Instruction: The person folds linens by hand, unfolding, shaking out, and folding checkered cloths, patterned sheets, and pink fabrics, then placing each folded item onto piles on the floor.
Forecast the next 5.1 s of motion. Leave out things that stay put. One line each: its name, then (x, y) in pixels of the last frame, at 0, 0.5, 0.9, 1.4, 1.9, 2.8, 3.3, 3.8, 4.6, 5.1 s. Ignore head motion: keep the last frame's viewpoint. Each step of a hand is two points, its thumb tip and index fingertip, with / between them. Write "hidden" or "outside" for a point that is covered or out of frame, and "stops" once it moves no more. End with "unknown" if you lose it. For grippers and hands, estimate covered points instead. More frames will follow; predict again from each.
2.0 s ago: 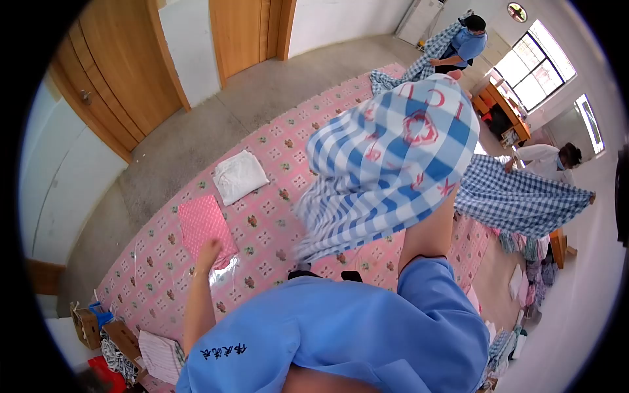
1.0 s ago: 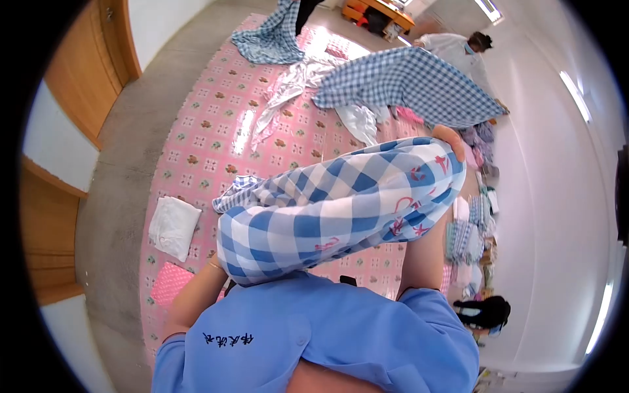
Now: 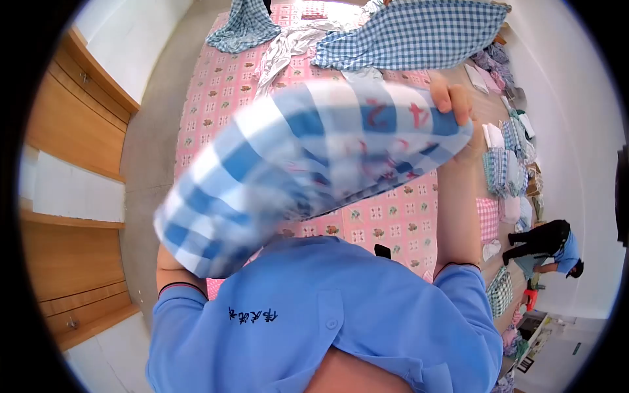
blue and white checkered cloth with red print: (310, 162) (357, 151) (322, 130) (279, 144) (255, 147) (287, 246) (306, 149) (304, 168) (303, 195) (296, 178)
left hand: (241, 117)/(259, 91) outside outside (252, 15)/outside (200, 101)/(231, 50) (215, 251)/(230, 232) (167, 67)/(188, 55) unknown
right hand: (465, 113)/(466, 120) (497, 77)/(489, 69) (467, 71)/(454, 61) (448, 50)/(418, 40) (451, 44)/(426, 31) (457, 231)/(455, 208) (476, 101)/(467, 90) unknown

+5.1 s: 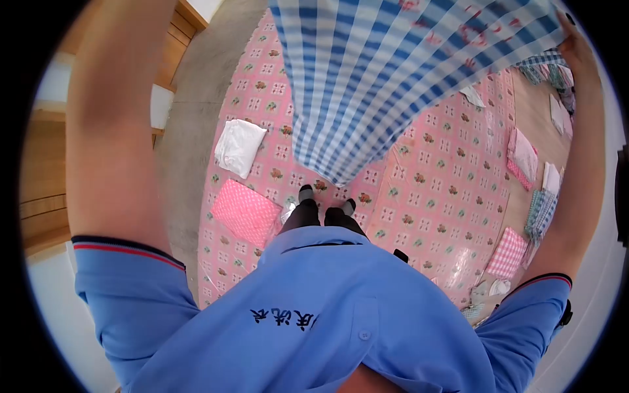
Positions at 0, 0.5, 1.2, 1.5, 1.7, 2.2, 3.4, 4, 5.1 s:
blue and white checkered cloth with red print: (350, 117) (349, 82) (315, 196) (323, 187) (316, 174) (310, 154) (324, 167) (316, 145) (325, 177)

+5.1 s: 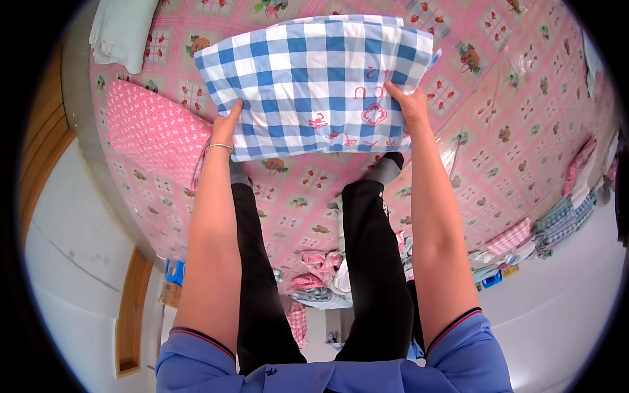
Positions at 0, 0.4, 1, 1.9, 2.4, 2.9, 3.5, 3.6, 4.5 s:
blue and white checkered cloth with red print: (316, 90) (309, 144) (351, 267) (467, 271) (497, 253) (522, 257) (535, 243) (537, 245) (545, 258)
left hand: (241, 99)/(239, 104) (209, 180)/(224, 163) unknown
right hand: (392, 82)/(409, 76) (478, 184)/(457, 159) (503, 387)/(490, 379) unknown

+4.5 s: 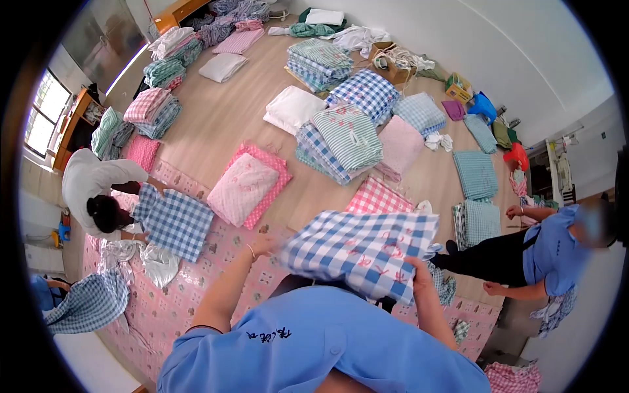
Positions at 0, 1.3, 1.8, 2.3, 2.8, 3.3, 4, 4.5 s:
blue and white checkered cloth with red print: (362, 251) (373, 92) stops
left hand: (280, 241)/(280, 245) (291, 183)/(292, 189) (323, 265)/(322, 266) (307, 358)/(309, 355) (263, 390)/(265, 387) (207, 389)/(211, 389) (126, 304)/(126, 303) (124, 275)/(125, 274)
right hand: (407, 258)/(401, 251) (332, 104)/(331, 106) (346, 192)/(347, 194) (306, 308)/(307, 307) (221, 308)/(222, 308) (170, 349)/(172, 348) (130, 280)/(132, 279) (140, 264)/(141, 263)

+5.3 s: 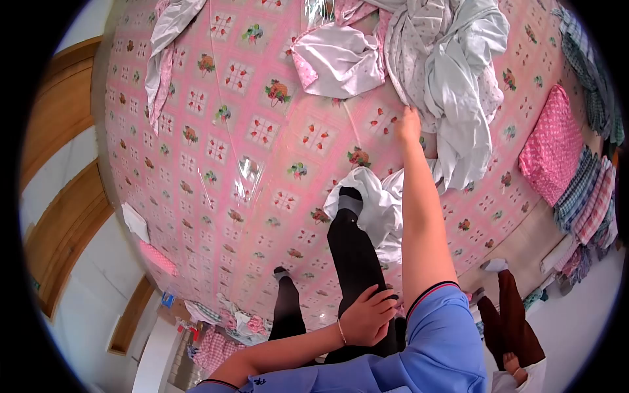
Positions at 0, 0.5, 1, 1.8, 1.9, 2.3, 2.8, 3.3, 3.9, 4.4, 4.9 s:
white sheet with small pink hearts: (413, 54) (454, 131) outside outside outside outside outside outside outside outside outside
left hand: (387, 320)/(394, 310) (354, 355)/(357, 345) outside outside outside outside outside outside outside outside outside
right hand: (402, 117)/(405, 112) (418, 352)/(406, 350) outside outside outside outside outside outside outside outside outside

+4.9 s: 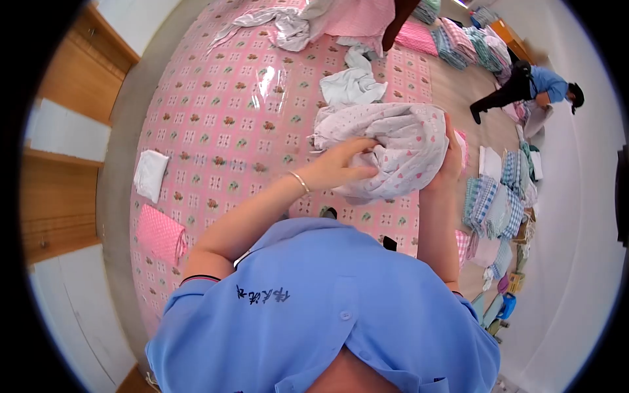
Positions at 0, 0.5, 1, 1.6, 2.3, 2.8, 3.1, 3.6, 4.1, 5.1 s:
white sheet with small pink hearts: (388, 147) (390, 169) (384, 161) (367, 162) (307, 155) (273, 133) (289, 182) (338, 310) (183, 272) (216, 294)
left hand: (376, 162)/(381, 140) (376, 165)/(375, 164) (398, 133)/(407, 141) (370, 137)/(376, 144) (316, 124)/(318, 117) outside unknown
right hand: (447, 119)/(428, 109) (454, 139)/(439, 134) (417, 168)/(422, 153) (407, 157)/(412, 154) (327, 157)/(344, 140) (336, 170)/(334, 168) unknown

